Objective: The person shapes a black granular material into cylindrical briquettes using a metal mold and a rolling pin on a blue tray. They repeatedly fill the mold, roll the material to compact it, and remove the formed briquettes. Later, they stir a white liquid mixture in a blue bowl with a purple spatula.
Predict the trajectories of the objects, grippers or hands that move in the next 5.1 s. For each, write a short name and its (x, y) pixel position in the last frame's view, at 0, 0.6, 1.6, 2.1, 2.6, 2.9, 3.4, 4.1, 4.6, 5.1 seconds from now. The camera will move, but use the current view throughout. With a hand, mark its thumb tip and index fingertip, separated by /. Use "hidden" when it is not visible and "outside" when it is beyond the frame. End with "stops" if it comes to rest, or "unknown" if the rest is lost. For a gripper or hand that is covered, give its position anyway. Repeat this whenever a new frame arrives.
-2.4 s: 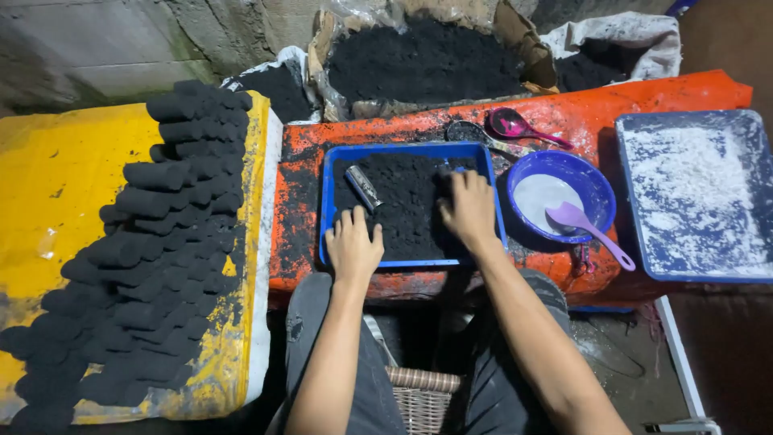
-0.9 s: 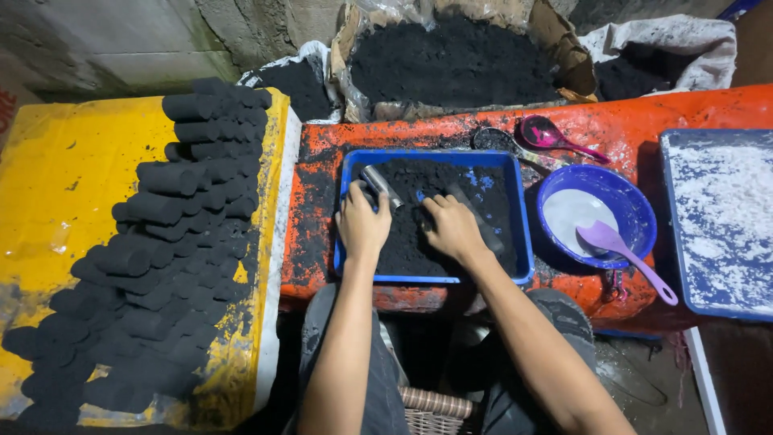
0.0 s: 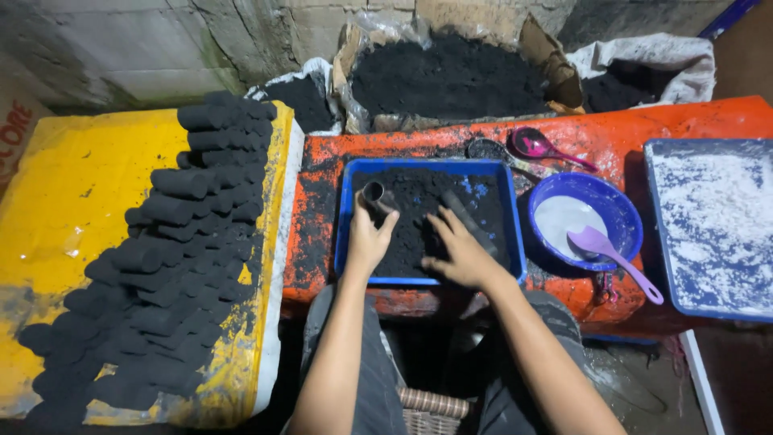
left hand: (397, 210)/(373, 188) (425, 233)/(414, 201) (417, 231)/(419, 219) (434, 218)/(416, 191) (424, 195)/(420, 189) (425, 218)/(416, 206) (411, 214)/(412, 203) (422, 209)/(418, 236) (421, 204)/(417, 231) (438, 222)/(427, 185)
right hand: (427, 263)/(428, 214) (416, 254)/(415, 204) (443, 222)/(444, 223) (430, 234)/(454, 203) (415, 215)/(425, 179) (415, 253)/(422, 205) (426, 231)/(423, 208) (442, 213)/(444, 221) (444, 215)/(442, 218) (452, 196)/(454, 204)

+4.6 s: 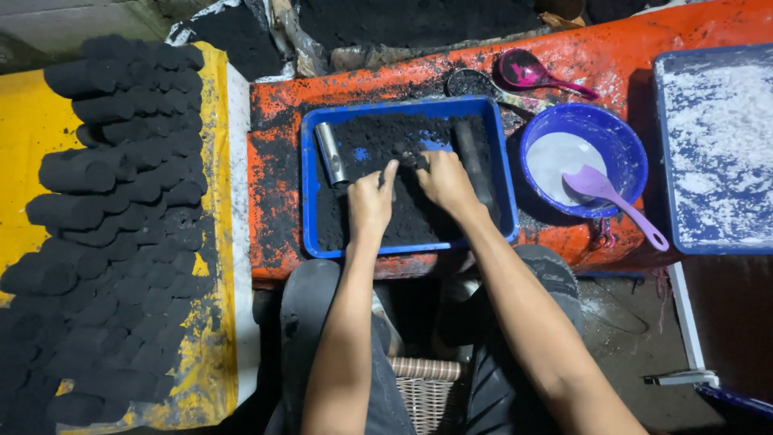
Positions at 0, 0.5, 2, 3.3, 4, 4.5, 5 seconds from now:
dark rolling pin: (472, 163) (472, 163) (472, 163) (450, 159) (402, 145) stops
left hand: (394, 164)/(392, 195) (415, 184)/(398, 140) (392, 165)/(386, 170) (419, 176)/(387, 142) (388, 169)/(383, 170) (399, 182)/(387, 163) (397, 183)/(393, 171)
right hand: (422, 171)/(420, 175) (430, 149)/(433, 159) (413, 168)/(412, 164) (456, 175)/(454, 143) (463, 143)/(468, 119) (431, 182)/(435, 176) (410, 181)/(418, 191)

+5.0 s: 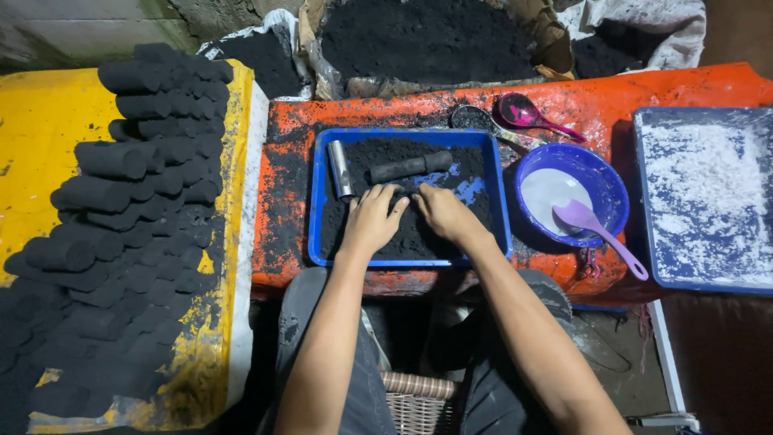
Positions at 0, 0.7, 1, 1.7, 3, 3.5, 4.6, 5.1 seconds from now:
left hand: (405, 198)/(401, 189) (409, 195)/(404, 188) (412, 193)/(399, 197) (414, 200)/(392, 175) (409, 193)/(401, 195) (401, 194)/(394, 187) (399, 200)/(396, 197) (396, 200)/(388, 192)
right hand: (416, 198)/(422, 208) (432, 199)/(440, 213) (438, 207)/(441, 188) (396, 213)/(391, 182) (416, 189)/(422, 190) (429, 196)/(423, 177) (431, 191)/(425, 176) (412, 250)/(421, 177)

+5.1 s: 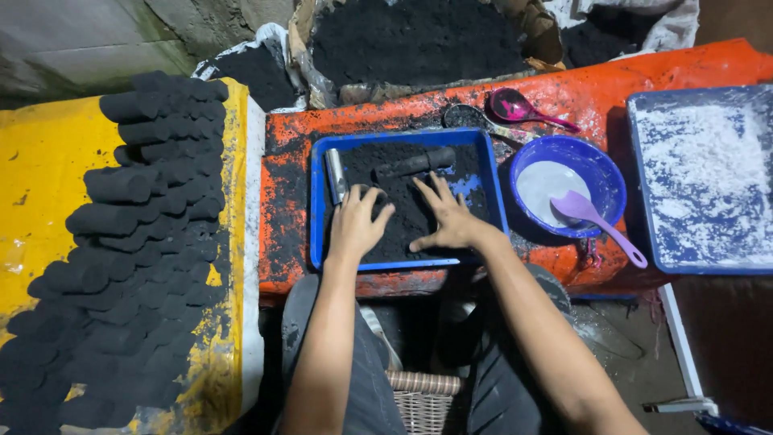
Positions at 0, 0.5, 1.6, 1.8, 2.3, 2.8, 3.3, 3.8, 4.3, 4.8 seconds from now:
left hand: (390, 205)/(383, 197) (411, 200)/(394, 182) (382, 181)/(376, 212) (382, 189)/(378, 175) (389, 198)/(384, 183) (405, 247)/(404, 205) (384, 245)/(379, 211) (384, 224)/(383, 205) (378, 247)/(363, 218) (395, 222)/(387, 200)
right hand: (409, 253)/(414, 180) (406, 228)/(396, 184) (425, 182)/(432, 191) (422, 190)/(427, 171) (416, 183)/(420, 176) (414, 233)/(413, 186) (448, 236)/(455, 203) (420, 220)/(416, 201) (428, 243)/(418, 209) (412, 218)/(406, 197)

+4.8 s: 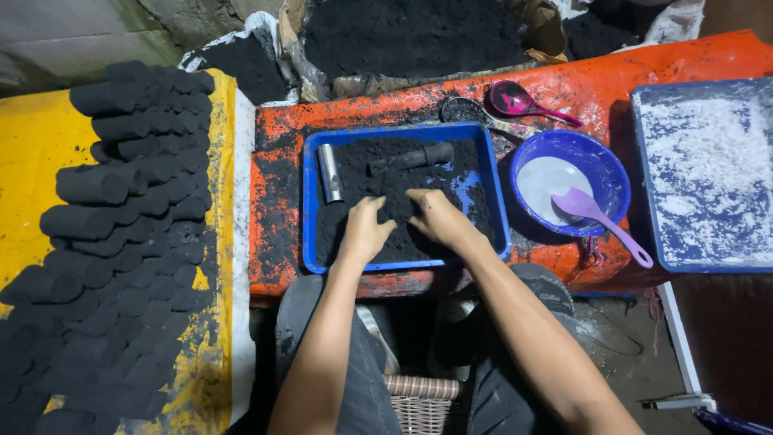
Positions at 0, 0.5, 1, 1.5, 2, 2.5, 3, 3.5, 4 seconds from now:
left hand: (391, 222)/(383, 198) (386, 206)/(381, 192) (393, 205)/(365, 186) (399, 200)/(385, 174) (369, 186)/(372, 189) (377, 187)/(377, 202) (391, 214)/(369, 186) (391, 219)/(367, 187) (409, 209)/(385, 177)
right hand: (410, 217)/(403, 195) (416, 203)/(423, 211) (413, 239)/(430, 173) (402, 217)/(400, 176) (423, 186)/(417, 182) (426, 187)/(420, 178) (443, 183)/(445, 172) (437, 175)/(453, 198) (391, 241)/(405, 175)

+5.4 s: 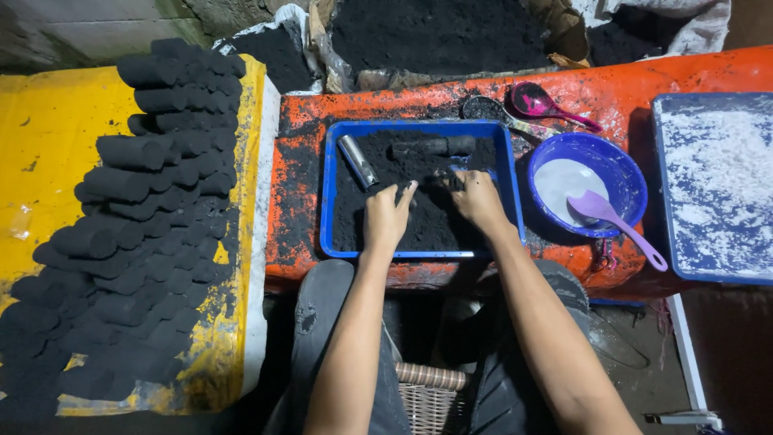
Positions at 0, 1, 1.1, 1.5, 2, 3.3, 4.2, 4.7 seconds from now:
left hand: (411, 187)/(404, 194) (408, 177)/(404, 186) (410, 183)/(404, 179) (407, 185)/(401, 180) (397, 173)/(406, 203) (410, 205)/(398, 216) (430, 232)/(430, 211) (429, 205)/(422, 201)
right hand: (458, 189)/(459, 198) (455, 170)/(459, 178) (445, 170)/(449, 172) (457, 168)/(454, 163) (446, 194)/(446, 178) (456, 176)/(457, 182) (442, 195)/(446, 186) (454, 183)/(459, 177)

